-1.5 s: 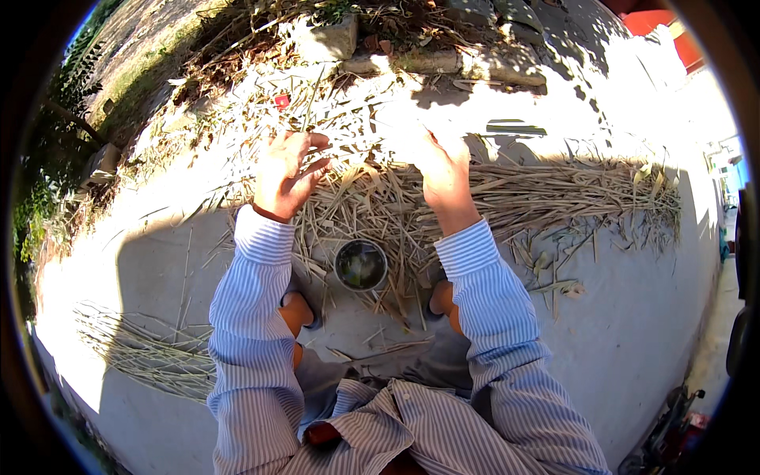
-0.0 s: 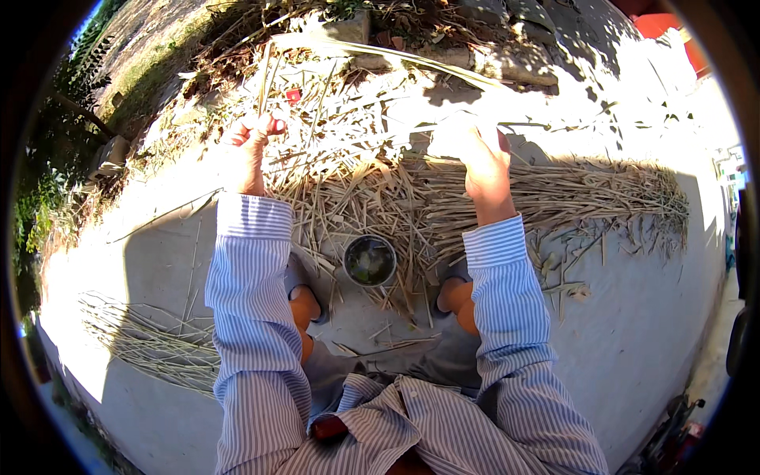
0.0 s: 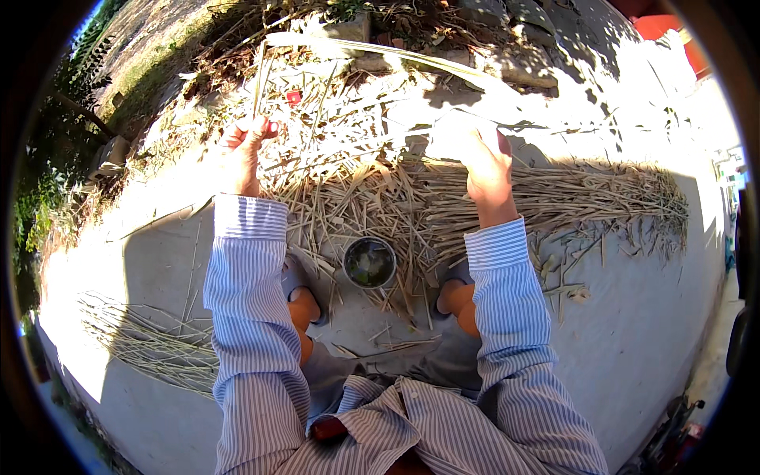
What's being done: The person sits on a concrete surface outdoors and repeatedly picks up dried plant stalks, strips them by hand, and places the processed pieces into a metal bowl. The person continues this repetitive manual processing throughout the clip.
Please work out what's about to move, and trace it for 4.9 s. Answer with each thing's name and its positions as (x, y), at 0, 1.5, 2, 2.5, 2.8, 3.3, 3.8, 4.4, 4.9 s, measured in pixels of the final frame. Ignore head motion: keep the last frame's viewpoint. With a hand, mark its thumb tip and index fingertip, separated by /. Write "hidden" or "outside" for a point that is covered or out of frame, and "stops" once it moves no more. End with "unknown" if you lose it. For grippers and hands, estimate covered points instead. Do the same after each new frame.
long dried leafy stalk: (422, 128) (400, 140) (388, 138) (374, 143) (382, 141) (372, 138) (380, 144) (374, 144) (382, 158)
left hand: (266, 124)/(264, 126) (345, 135)/(344, 132) (300, 152)/(290, 137) (243, 123)/(243, 128) (291, 134)/(271, 117) (299, 151)/(295, 144) (311, 176)/(305, 170) (361, 155)/(355, 151) (219, 106)/(221, 110)
right hand: (461, 128)/(450, 118) (417, 134)/(413, 135) (431, 124)/(423, 119) (429, 127)/(422, 112) (418, 127)/(408, 118) (443, 120)/(431, 112) (443, 127)/(434, 118) (425, 123)/(416, 121) (438, 130)/(440, 139)

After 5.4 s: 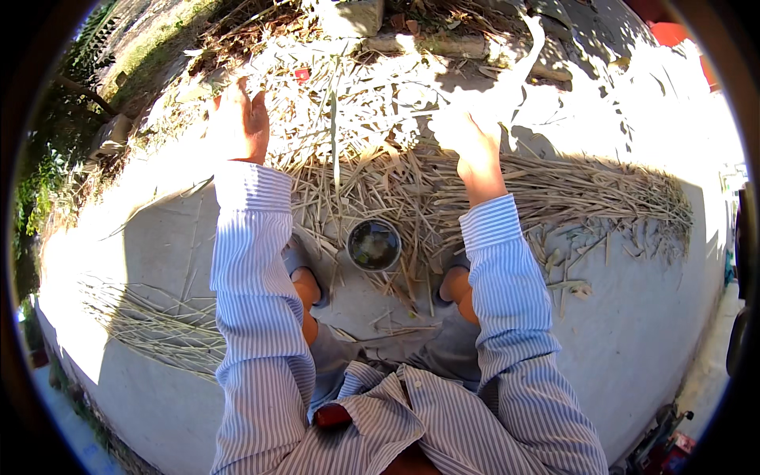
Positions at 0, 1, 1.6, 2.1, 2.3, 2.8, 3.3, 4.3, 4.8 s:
long dried leafy stalk: (386, 131) (375, 146) (391, 121) (398, 127) (387, 140) (368, 129) (362, 131) (375, 130) (384, 132)
left hand: (269, 93)/(250, 78) (298, 74)/(297, 63) (333, 137)/(330, 133) (364, 111)/(360, 112) (281, 88)/(280, 96) (349, 134)/(347, 130) (306, 116)/(295, 99) (341, 134)/(331, 137) (376, 137)/(373, 124)
right hand: (453, 106)/(458, 114) (408, 122)/(401, 124) (429, 110)/(423, 98) (417, 125)/(418, 120) (431, 129)/(427, 118) (429, 109)/(429, 99) (436, 108)/(436, 101) (456, 108)/(447, 99) (433, 114)/(435, 104)

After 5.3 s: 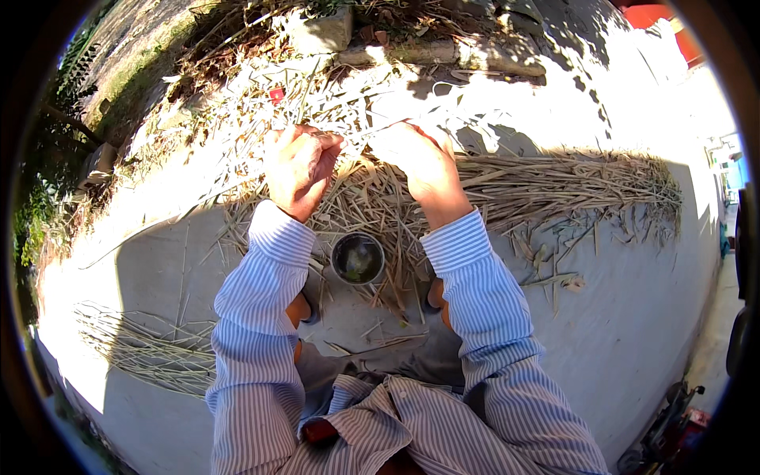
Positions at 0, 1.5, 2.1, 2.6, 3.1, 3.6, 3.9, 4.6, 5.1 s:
long dried leafy stalk: (354, 139) (233, 212) (169, 355) hidden hidden hidden hidden hidden hidden
left hand: (333, 137)/(329, 134) (314, 181)/(307, 180) (209, 329)/(206, 327) (258, 382)/(252, 373) (193, 306)/(183, 299) (356, 242)/(348, 232) (371, 253)/(371, 237) (384, 256)/(380, 239) (383, 261)/(383, 243)
right hand: (401, 130)/(395, 122) (371, 147)/(376, 139) (362, 216)/(366, 212) (332, 136)/(335, 121) (468, 272)/(470, 273) (482, 228)/(485, 228) (489, 206)/(497, 193) (501, 212)/(505, 206) (498, 200)/(504, 202)

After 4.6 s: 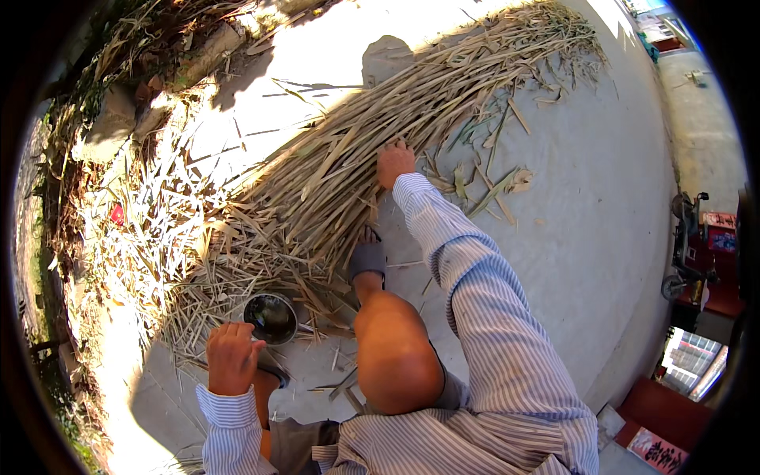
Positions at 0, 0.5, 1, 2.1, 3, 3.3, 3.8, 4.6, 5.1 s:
long dried sheathed stalk: (416, 137) (409, 132) (441, 127) (128, 353) (136, 321) (144, 324) (149, 310) (130, 313) (165, 238)
right hand: (384, 166)/(386, 155) (374, 153)/(384, 148) (417, 130)/(428, 125) (225, 172)/(224, 172) (162, 255)/(160, 254) (190, 232)/(188, 237) (168, 272)/(172, 273) (171, 212)/(171, 201) (178, 187)/(184, 189)

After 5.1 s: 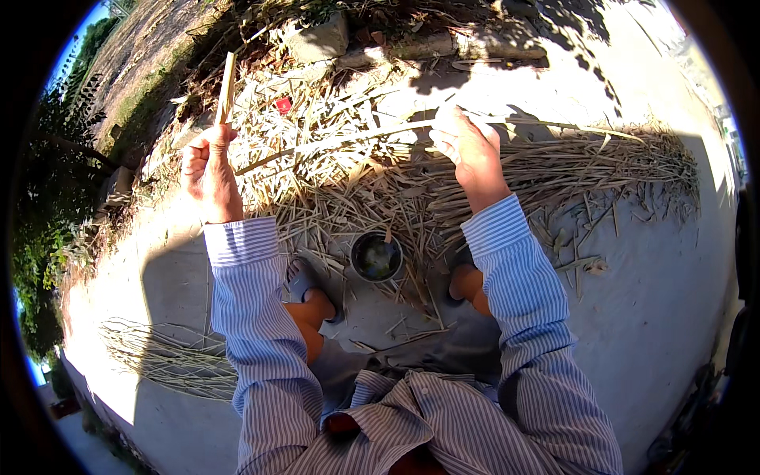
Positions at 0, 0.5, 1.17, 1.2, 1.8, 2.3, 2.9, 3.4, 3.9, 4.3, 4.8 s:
long dried sheathed stalk: (422, 123) (410, 123) (409, 132) (401, 132) (398, 127) (384, 132) (405, 118) (402, 123) (374, 136) (369, 144) (362, 150)
left hand: (218, 129)/(217, 129) (293, 153)/(286, 151) (292, 144)/(293, 147) (279, 140)/(280, 143) (290, 166)/(285, 162) (337, 159)/(331, 148) (198, 137)/(200, 138) (307, 152)/(302, 150) (330, 160)/(320, 156) (337, 149)/(335, 148) (346, 156)/(336, 135)
right hand: (455, 107)/(446, 111) (454, 105)/(441, 109) (431, 116)/(424, 108) (430, 116)/(423, 109) (446, 102)/(437, 94) (429, 106)/(424, 102) (458, 97)/(453, 94) (442, 107)/(439, 104) (417, 115)/(408, 106) (402, 127)/(396, 114) (384, 134)/(377, 127)

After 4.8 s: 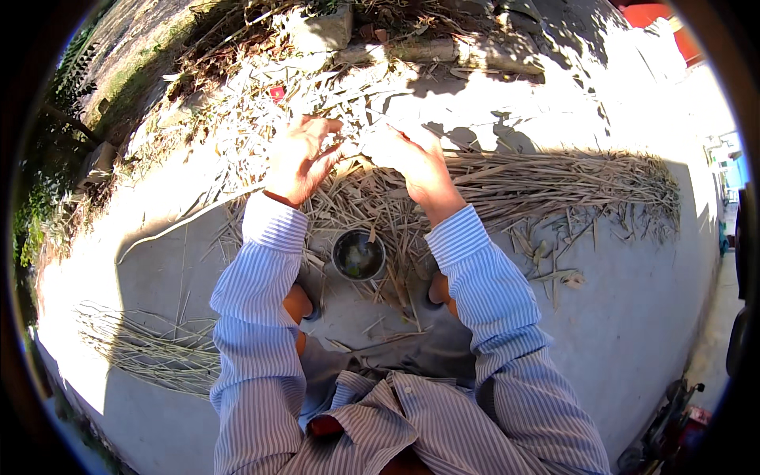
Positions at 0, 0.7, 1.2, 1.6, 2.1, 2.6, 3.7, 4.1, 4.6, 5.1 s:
long dried sheathed stalk: (362, 145) (383, 118) (390, 127) (388, 128) (367, 129) (365, 132) (373, 128) (366, 133) (371, 131) (355, 135)
left hand: (345, 150)/(337, 127) (325, 129)/(319, 121) (328, 118)/(327, 117) (263, 123)/(248, 117) (332, 141)/(329, 140) (340, 142)/(334, 137) (339, 143)/(327, 143) (304, 131)/(296, 150) (309, 146)/(298, 142) (333, 149)/(326, 143)
right hand: (388, 132)/(380, 124) (408, 120)/(407, 107) (415, 127)/(409, 120) (433, 126)/(427, 110) (414, 123)/(411, 110) (418, 123)/(414, 112) (430, 122)/(424, 108) (423, 118)/(417, 106) (441, 110)/(430, 101) (394, 125)/(383, 111)

